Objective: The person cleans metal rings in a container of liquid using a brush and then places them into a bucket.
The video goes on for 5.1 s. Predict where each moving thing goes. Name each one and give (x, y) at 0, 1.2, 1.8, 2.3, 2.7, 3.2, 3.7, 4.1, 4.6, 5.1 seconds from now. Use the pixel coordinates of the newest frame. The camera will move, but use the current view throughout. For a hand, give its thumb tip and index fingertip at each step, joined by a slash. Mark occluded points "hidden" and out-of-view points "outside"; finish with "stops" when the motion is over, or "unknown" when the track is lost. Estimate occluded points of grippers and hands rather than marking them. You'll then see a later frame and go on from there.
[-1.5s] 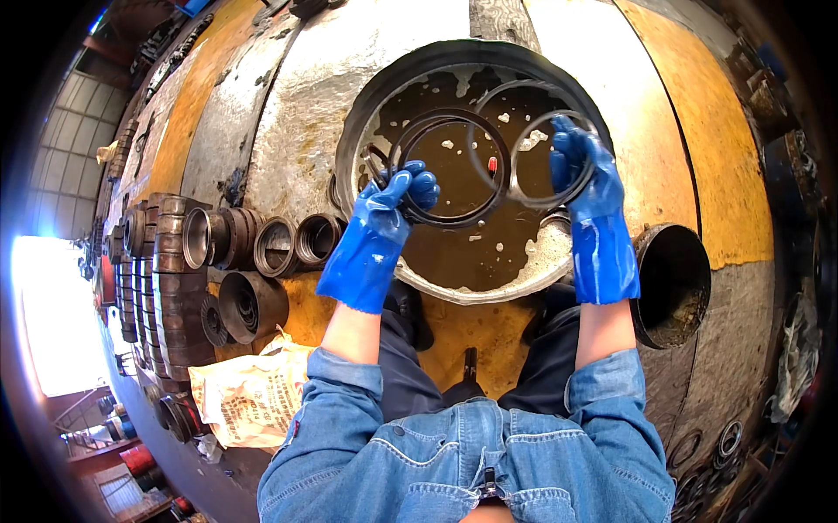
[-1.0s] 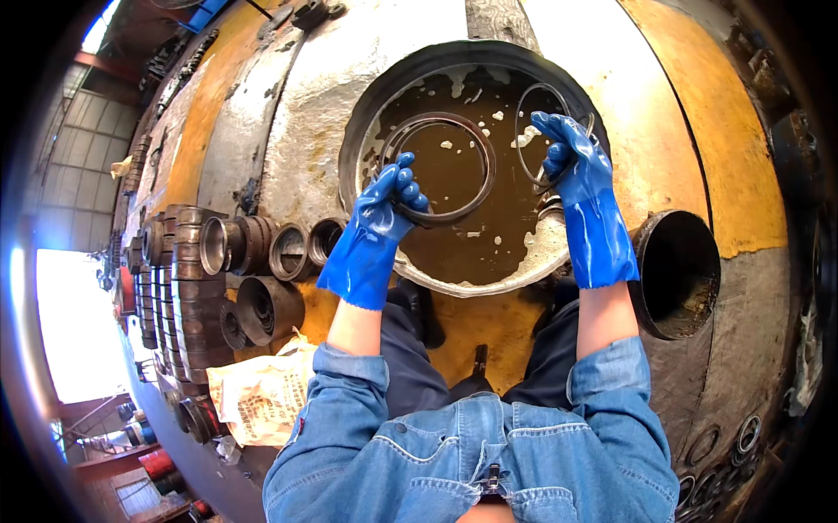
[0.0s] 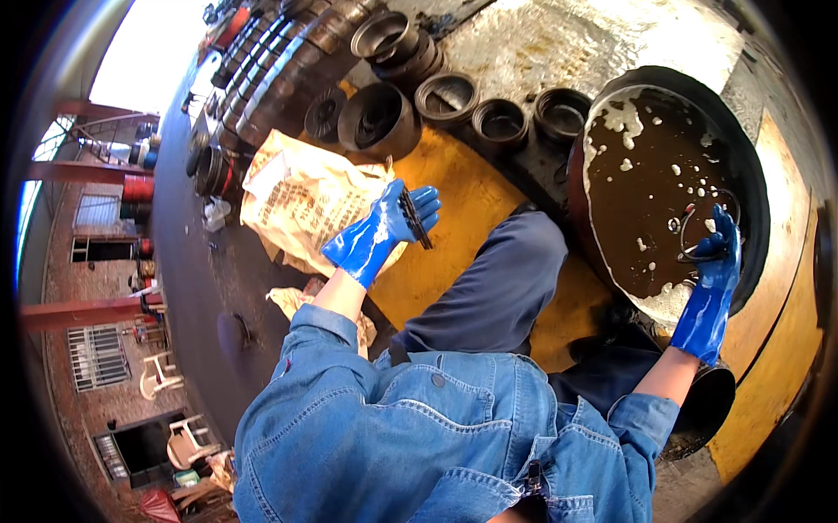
bunch of dark metal rings: (415, 217) (406, 216) (334, 109) hidden hidden hidden hidden hidden hidden hidden
shiny metal ring: (708, 228) (694, 234) (693, 240) (704, 239) (703, 231) (677, 175) (465, 111) (448, 142) (485, 103) (499, 120)
left hand: (400, 178)/(428, 184) (383, 186)/(408, 201) (355, 118)/(347, 117) (513, 111)/(513, 108) (680, 218)/(698, 207) (686, 152)/(689, 158) (471, 71)/(492, 78) (445, 120)/(458, 127) (489, 112)/(488, 114) (521, 142)/(505, 140)
right hand: (733, 227)/(726, 211) (728, 223)/(719, 208) (729, 241)/(722, 224) (725, 235)/(717, 222) (694, 242)/(684, 245) (735, 227)/(733, 212) (659, 223)/(660, 211) (613, 245)/(613, 239) (611, 252)/(612, 245) (612, 260)/(616, 251)

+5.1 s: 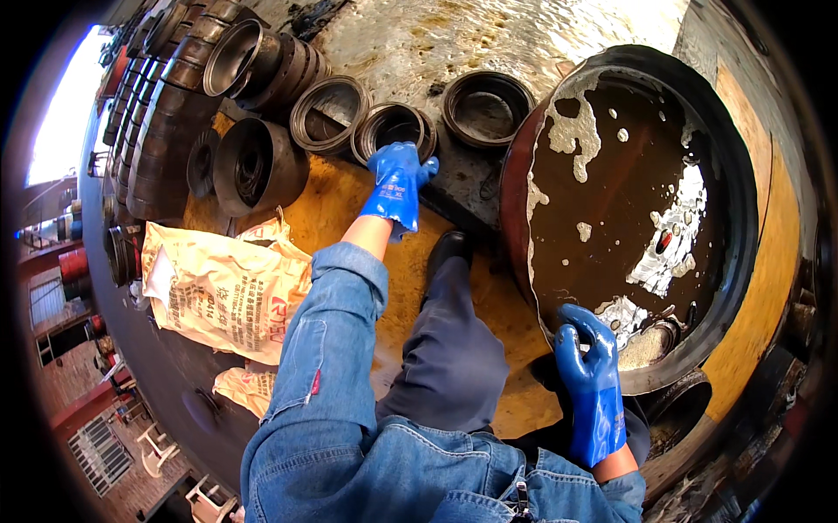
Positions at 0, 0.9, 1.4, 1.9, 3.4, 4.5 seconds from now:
small dark metal ring: hidden hidden hidden hidden (369, 123) (374, 149)
left hand: (428, 160)/(408, 159) (240, 201)/(238, 201) (262, 172)/(255, 169) (260, 168)/(256, 168) (297, 150)/(328, 144) (337, 137)/(364, 125)
right hand: (566, 333)/(570, 315) (596, 319)/(594, 306) (615, 340)/(621, 327) (611, 340)/(617, 326) (438, 154)/(431, 164) (688, 242)/(673, 221)

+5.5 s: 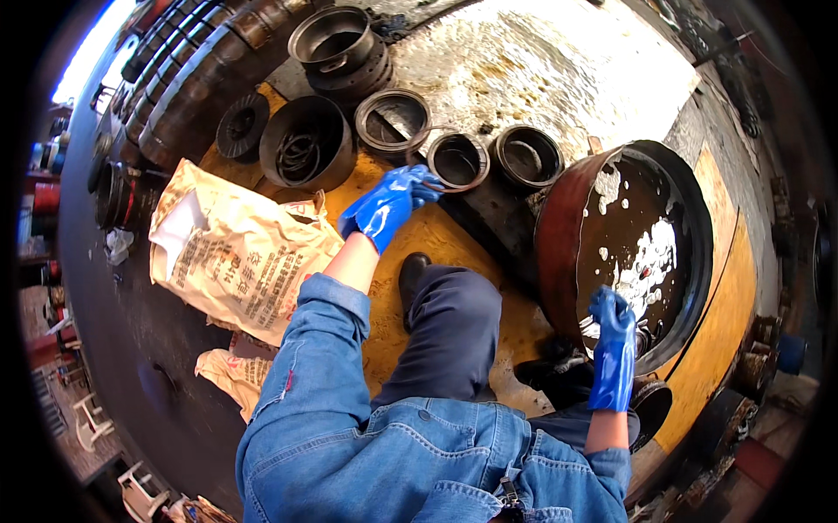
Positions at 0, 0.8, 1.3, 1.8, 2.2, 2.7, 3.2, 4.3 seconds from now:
small dark metal ring: (439, 180) (451, 163) (451, 163) hidden hidden hidden hidden hidden
black metal bucket: (651, 412) (651, 412) (651, 412) (651, 412) (651, 412) (625, 400) (572, 429) (588, 451)
left hand: (419, 168)/(431, 179) (436, 181)/(434, 178) (437, 198)/(429, 172) (432, 122)/(436, 132) (610, 281)/(599, 272) (568, 292)/(561, 278) (571, 294)/(568, 278) (576, 312)/(569, 295)
right hand: (603, 292)/(599, 285) (587, 330)/(587, 321) (585, 330)/(584, 319) (568, 305)/(578, 295) (681, 353)/(683, 342) (603, 452)/(614, 442) (556, 467)/(553, 461) (544, 430)/(544, 423)

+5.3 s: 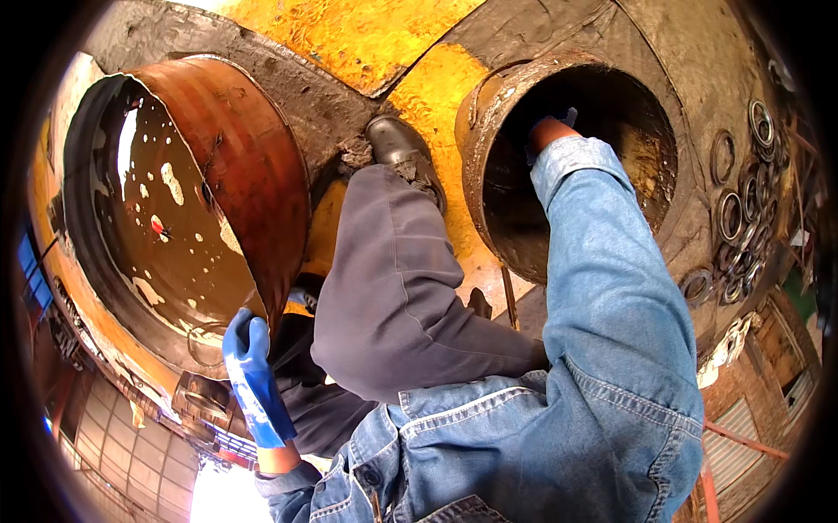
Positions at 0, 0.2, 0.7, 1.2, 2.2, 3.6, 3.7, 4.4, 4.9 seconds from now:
bunch of greasy metal rings: hidden hidden hidden (586, 144) (577, 109) (138, 361) (169, 354) (238, 295) (236, 307)
left hand: (253, 322)/(246, 311) (254, 322)/(245, 312) (256, 313)/(248, 301) (250, 294)/(241, 279) (246, 292)/(243, 280) (146, 338)/(124, 325) (159, 304)/(157, 289) (244, 309)/(244, 306) (243, 316)/(245, 317)
right hand: (545, 150)/(548, 136) (548, 148)/(553, 133) (554, 159)/(562, 139) (609, 153)/(595, 135) (583, 132)/(583, 112) (126, 399)/(134, 380) (133, 449)/(135, 426) (572, 185)/(569, 182) (522, 180)/(521, 178)

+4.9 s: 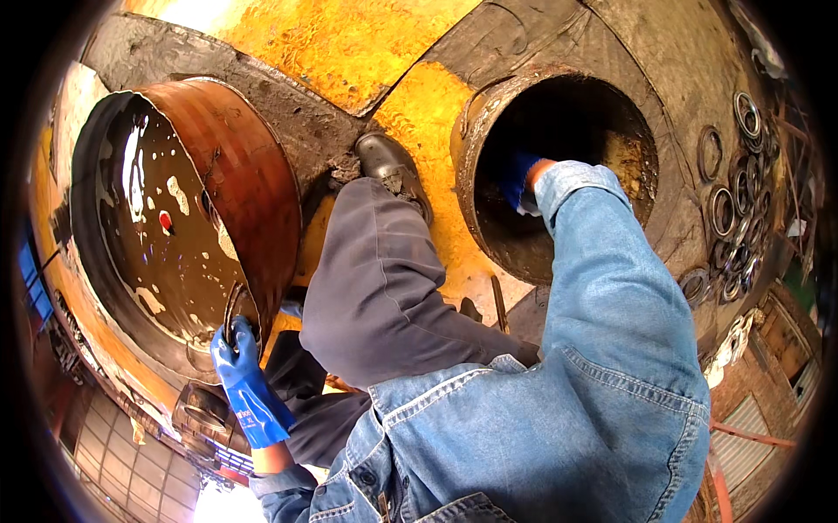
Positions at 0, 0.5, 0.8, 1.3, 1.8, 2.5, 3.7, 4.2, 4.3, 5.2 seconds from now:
black metal bucket: (557, 175) (557, 175) (557, 175) (557, 175) (575, 214) (626, 108) (597, 179) stops
bunch of greasy metal rings: (233, 314) (236, 302) (235, 289) (238, 265) (236, 282) (248, 287) (168, 332) (184, 284) (199, 284) (208, 303)
brush with red-tipped handle: (166, 222) (166, 222) (166, 222) (166, 222) (166, 222) (166, 222) (208, 166) (148, 242) (165, 229) (176, 227)
left hand: (239, 323)/(241, 324) (240, 314)/(241, 315) (236, 303)/(238, 302) (240, 273)/(247, 277) (238, 287)/(243, 286) (249, 305)/(251, 293) (169, 337)/(182, 321) (200, 302)/(204, 282) (199, 296)/(203, 279) (212, 307)/(202, 286)
right hand: (507, 191)/(507, 189) (552, 168)/(555, 166) (550, 164)/(560, 136) (579, 176)/(587, 148) (622, 250)/(620, 224) (605, 157)/(587, 141) (219, 200)/(230, 184) (133, 260)/(147, 249) (145, 244)/(155, 227) (172, 258)/(193, 236)

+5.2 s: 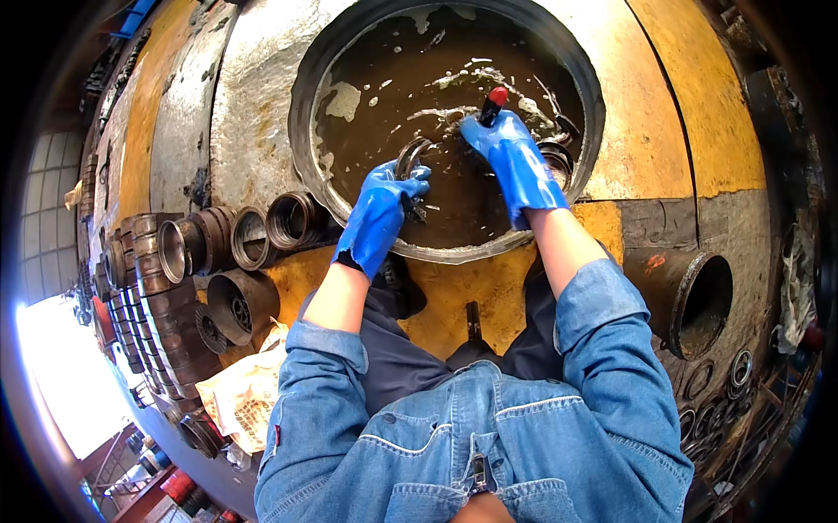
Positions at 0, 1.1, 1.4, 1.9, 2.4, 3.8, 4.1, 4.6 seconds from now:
bunch of greasy metal rings: (414, 175) (423, 174) (426, 173) (419, 173) (412, 180) (426, 181) (417, 193) (416, 187)
brush with red-tipped handle: (487, 118) (464, 114) (474, 118) (442, 138) (451, 209) (478, 151) (451, 147) (449, 137)
left hand: (422, 182)/(422, 162) (422, 183)/(429, 161) (426, 185)/(432, 162) (393, 136)/(420, 139) (419, 176)/(434, 166) (420, 157)/(433, 152) (427, 177)/(436, 158) (424, 178)/(434, 154)
right hand: (468, 125)/(475, 135) (441, 118)/(446, 127) (468, 120)/(473, 126) (417, 139)/(423, 145) (448, 215)/(437, 210) (478, 155)/(492, 162) (430, 143)/(434, 144) (432, 135)/(439, 139)

